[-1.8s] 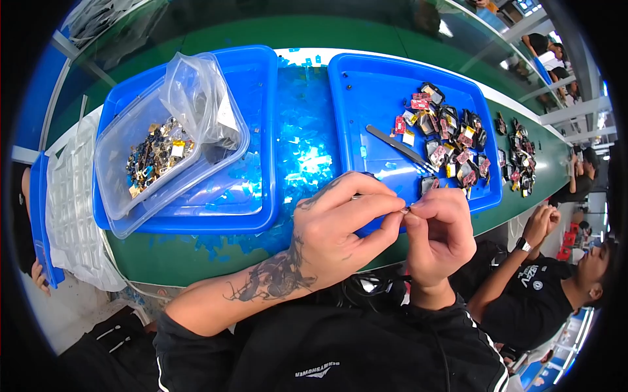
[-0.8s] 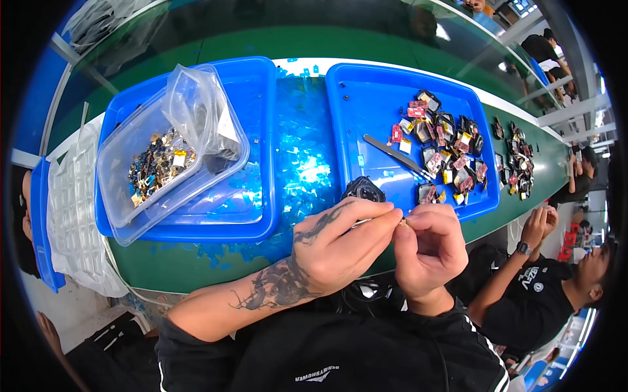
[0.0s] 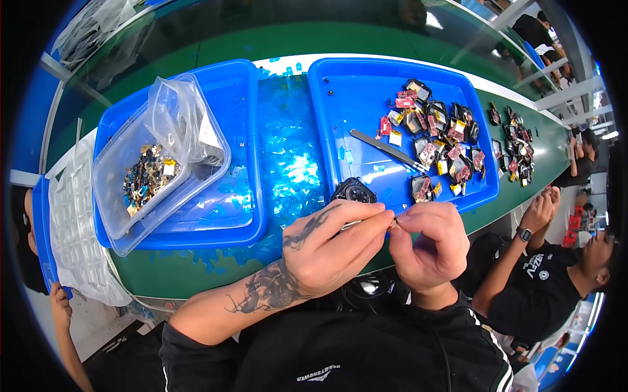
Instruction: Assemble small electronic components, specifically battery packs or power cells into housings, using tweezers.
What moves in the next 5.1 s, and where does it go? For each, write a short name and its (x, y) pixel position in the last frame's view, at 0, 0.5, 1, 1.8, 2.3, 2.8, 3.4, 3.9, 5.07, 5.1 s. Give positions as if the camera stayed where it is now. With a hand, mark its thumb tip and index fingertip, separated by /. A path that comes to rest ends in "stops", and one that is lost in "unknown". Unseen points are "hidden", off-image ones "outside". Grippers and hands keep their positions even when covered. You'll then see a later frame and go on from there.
black housing with red circuit board and battery: (353, 192) (356, 194) (362, 193) (358, 194) (358, 194) (356, 194) (360, 193) (368, 193) (380, 202) (380, 202)
right hand: (391, 221)/(405, 218) (398, 220)/(407, 216) (394, 217)/(406, 202) (402, 220)/(404, 212) (399, 222)/(402, 213) (401, 220)/(403, 213) (401, 220)/(406, 210) (388, 227)/(389, 187) (405, 180)/(395, 176) (404, 183)/(395, 179)

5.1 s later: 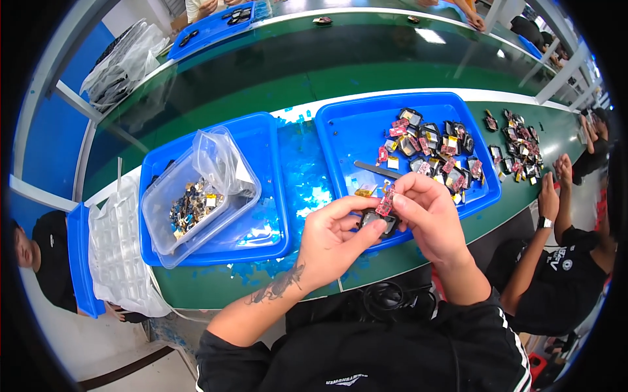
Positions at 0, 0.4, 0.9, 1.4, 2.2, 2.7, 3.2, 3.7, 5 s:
black housing with red circuit board and battery: (380, 216) (375, 229) (369, 230) (367, 231) (378, 204) (368, 199) (373, 187) (367, 196) (360, 185)
dark metal tweezers: (383, 173) (383, 173) (383, 173) (383, 173) (383, 173) (383, 173) (383, 173) (383, 173) (397, 210)
left hand: (376, 221)/(378, 199) (380, 230)/(384, 224) (379, 229)/(378, 224) (379, 234)/(379, 227) (376, 225)/(369, 181) (377, 221)/(347, 191) (370, 215)/(368, 197) (363, 218)/(366, 188) (360, 203)/(361, 177)
right hand: (396, 198)/(390, 195) (394, 202)/(390, 208) (395, 200)/(392, 209) (398, 211)/(397, 216) (398, 207)/(412, 185) (379, 214)/(400, 181) (385, 202)/(398, 165) (401, 200)/(408, 173) (408, 225)/(399, 210)

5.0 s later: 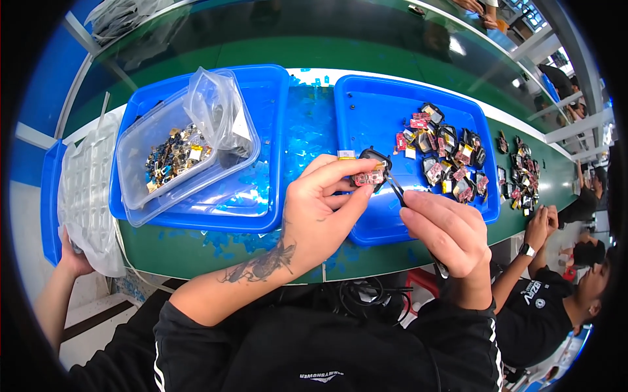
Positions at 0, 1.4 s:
black housing with red circuit board and battery: (371, 170) (387, 161)
dark metal tweezers: (410, 208) (457, 187)
left hand: (367, 189)/(375, 161) (387, 190)/(359, 120)
right hand: (414, 225)/(412, 208) (448, 183)/(440, 168)

